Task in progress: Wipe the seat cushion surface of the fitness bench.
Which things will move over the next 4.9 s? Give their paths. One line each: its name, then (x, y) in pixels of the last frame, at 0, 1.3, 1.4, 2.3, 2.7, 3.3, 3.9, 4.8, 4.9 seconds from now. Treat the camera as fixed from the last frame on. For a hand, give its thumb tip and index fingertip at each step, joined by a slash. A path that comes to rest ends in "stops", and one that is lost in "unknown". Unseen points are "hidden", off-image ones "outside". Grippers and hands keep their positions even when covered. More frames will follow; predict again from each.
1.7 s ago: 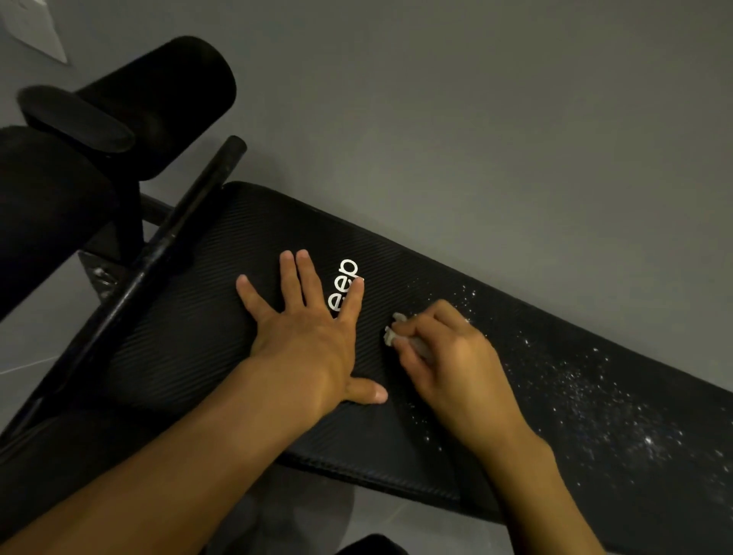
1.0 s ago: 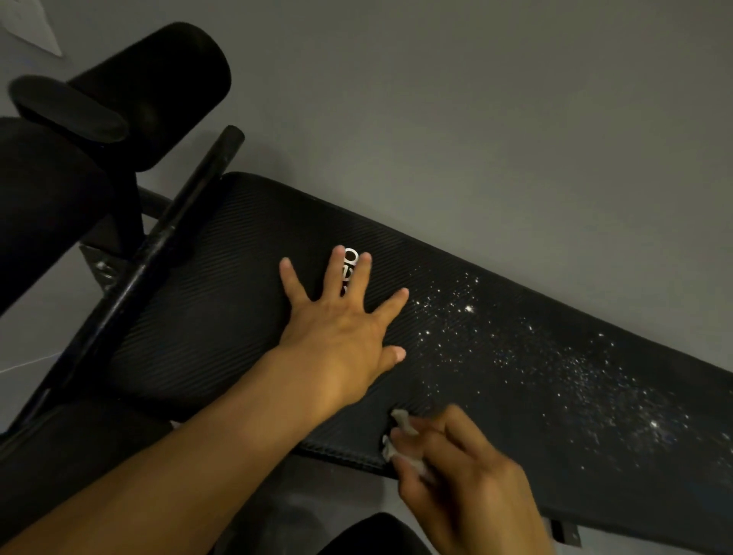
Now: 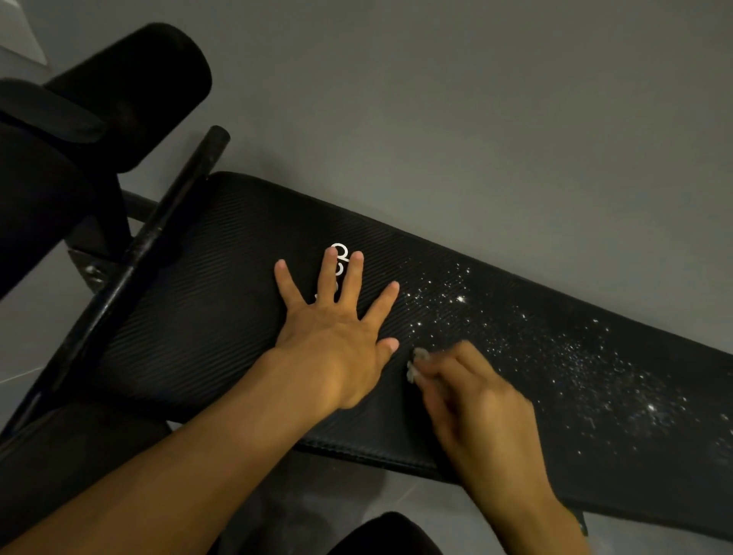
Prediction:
crumpled white wipe: (417, 365) (405, 300) (407, 270) (400, 243) (413, 354) (423, 303) (415, 280) (472, 377) (460, 399)
right hand: (416, 374)/(409, 368) (407, 303)/(399, 295) (407, 264)/(402, 259) (401, 238)/(399, 239) (413, 358)/(406, 352) (425, 299)/(423, 295) (415, 276)/(414, 273) (474, 389)/(468, 373) (457, 415)/(453, 402)

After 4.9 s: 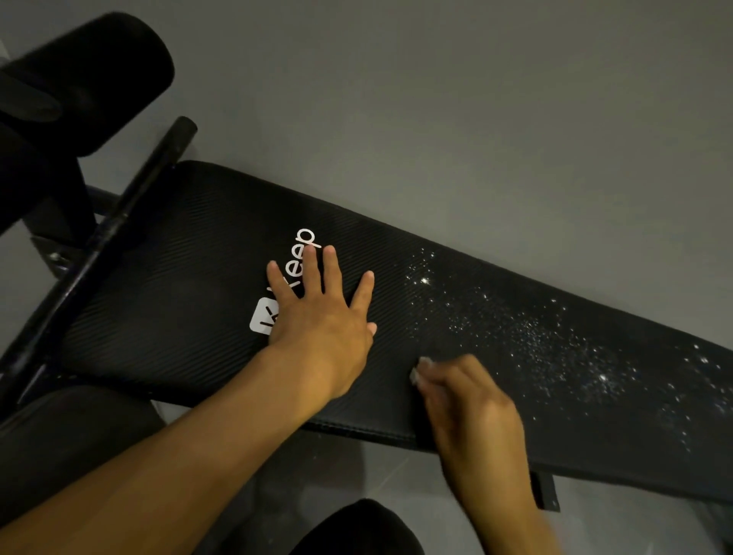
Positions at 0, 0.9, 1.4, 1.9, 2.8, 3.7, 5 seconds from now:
crumpled white wipe: (420, 370) (407, 331) (402, 313) (397, 289) (388, 257) (423, 248) (422, 329)
left hand: (367, 312)/(368, 259) (370, 316)/(373, 262) (371, 316)/(374, 261) (376, 316)/(375, 261) (377, 315)/(375, 259) stops
right hand: (418, 384)/(414, 373) (409, 338)/(403, 327) (400, 322)/(396, 311) (396, 293)/(394, 283) (386, 255)/(385, 251) (422, 244)/(421, 240) (426, 338)/(416, 331)

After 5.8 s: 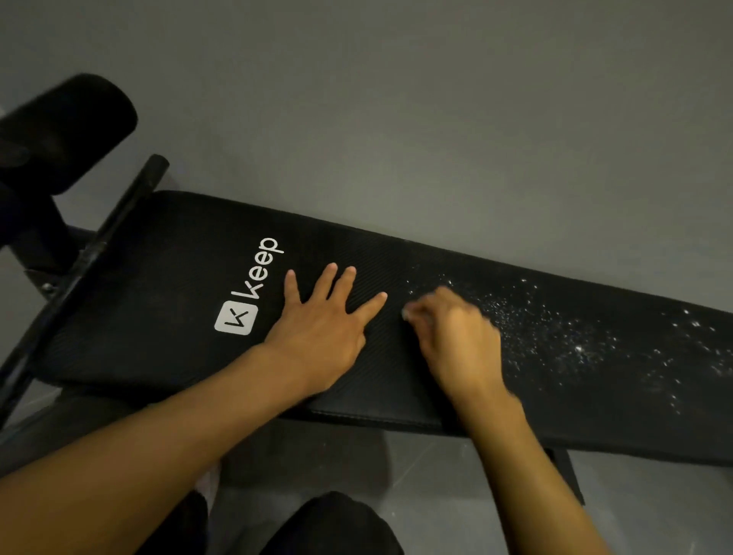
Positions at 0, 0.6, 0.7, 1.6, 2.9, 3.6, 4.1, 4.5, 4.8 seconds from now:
crumpled white wipe: (408, 311) (406, 290) (403, 270) (427, 298) (463, 351) (455, 398) (457, 361) (443, 315) (443, 275)
left hand: (364, 327)/(385, 283) (375, 349)/(400, 318) (375, 346)/(397, 309) (426, 351)/(425, 314) (423, 336)/(424, 301) stops
right hand: (405, 309)/(406, 308) (404, 285)/(404, 283) (404, 266)/(403, 265) (429, 293)/(416, 293) (466, 352)/(454, 342) (459, 409)/(440, 403) (459, 370)/(446, 362) (443, 318)/(434, 314) (440, 271)/(436, 269)

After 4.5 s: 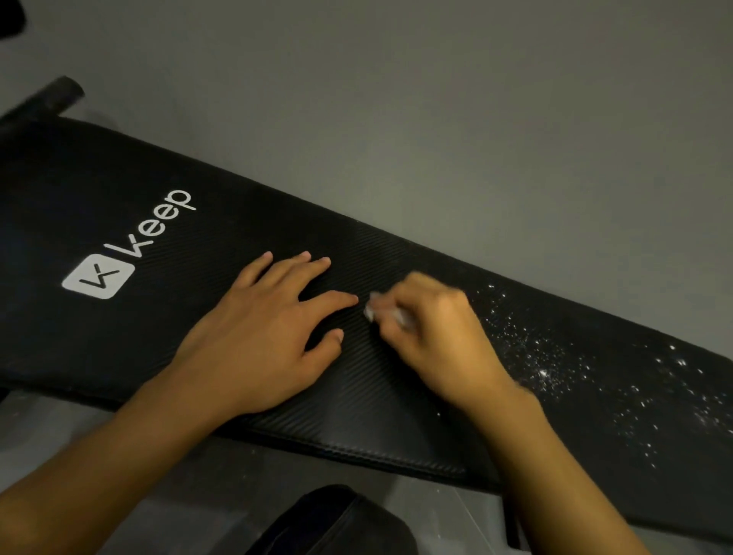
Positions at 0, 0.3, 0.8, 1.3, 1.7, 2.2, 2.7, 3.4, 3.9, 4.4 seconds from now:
crumpled white wipe: (379, 309) (392, 264) (386, 259) (393, 296) (401, 427) (452, 378) (427, 413) (431, 370) stops
left hand: (342, 330)/(356, 290) (340, 329)/(355, 291) (341, 333)/(354, 293) (339, 334)/(353, 294) (341, 338)/(351, 303) (401, 372)/(399, 336) stops
right hand: (378, 312)/(369, 307) (389, 258)/(386, 256) (384, 256)/(379, 253) (390, 291)/(387, 286) (408, 444)/(389, 428) (457, 384)/(448, 371) (431, 425)/(415, 410) (429, 376)/(425, 366) (424, 384)/(414, 370) (425, 379)/(413, 369)

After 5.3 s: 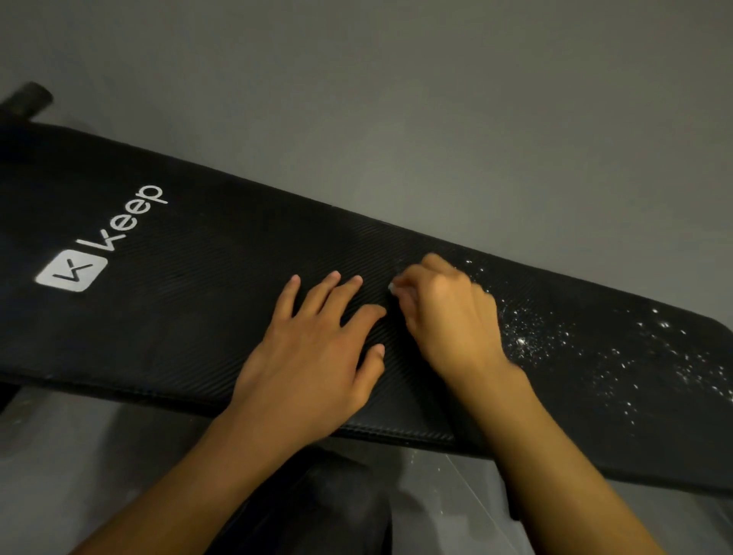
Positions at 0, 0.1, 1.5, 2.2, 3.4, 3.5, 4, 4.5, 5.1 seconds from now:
crumpled white wipe: (395, 285) (396, 262) (385, 265) (424, 405) (428, 299) (428, 326) (429, 317) (427, 315) (456, 351)
left hand: (377, 347)/(373, 313) (377, 347)/(375, 312) (378, 347)/(372, 313) (377, 354)/(370, 327) (411, 360)/(402, 324) stops
right hand: (394, 282)/(394, 279) (395, 256)/(397, 256) (386, 261)/(386, 261) (430, 415)/(416, 405) (428, 300)/(423, 298) (426, 333)/(417, 329) (426, 323)/(417, 315) (427, 322)/(416, 313) (437, 384)/(444, 311)

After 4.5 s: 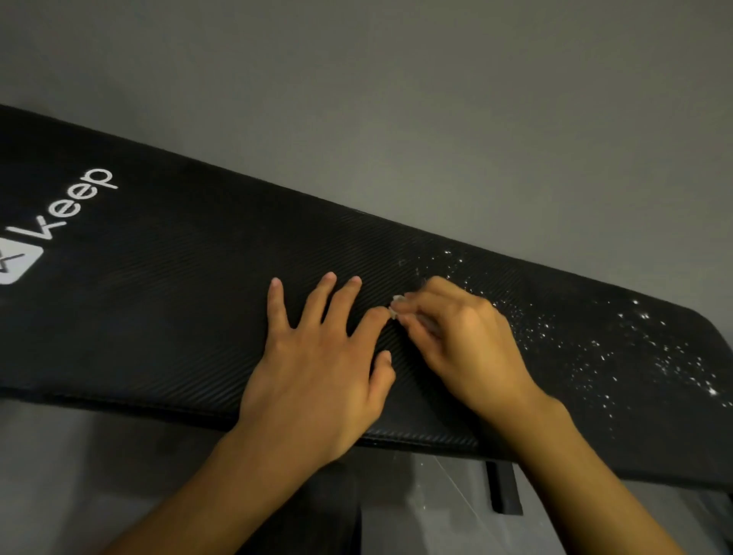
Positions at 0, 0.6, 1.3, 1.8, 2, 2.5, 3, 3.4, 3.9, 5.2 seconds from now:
crumpled white wipe: (400, 308) (428, 346) (407, 327) (392, 252) (388, 290) (415, 363) (436, 396) (435, 362) (430, 336) (412, 242)
left hand: (381, 355)/(371, 318) (382, 356)/(372, 316) (378, 351)/(369, 320) (379, 355)/(368, 316) (379, 352)/(368, 319) (380, 354)/(369, 317) (380, 361)/(369, 330) (412, 341)/(407, 299) (412, 347)/(402, 308) (407, 351)/(394, 317)
right hand: (399, 315)/(389, 305) (408, 381)/(416, 304) (394, 350)/(408, 312) (389, 257)/(395, 253) (390, 291)/(392, 287) (415, 374)/(413, 363) (434, 411)/(432, 393) (430, 377)/(434, 358) (425, 341)/(425, 332) (413, 234)/(423, 240)

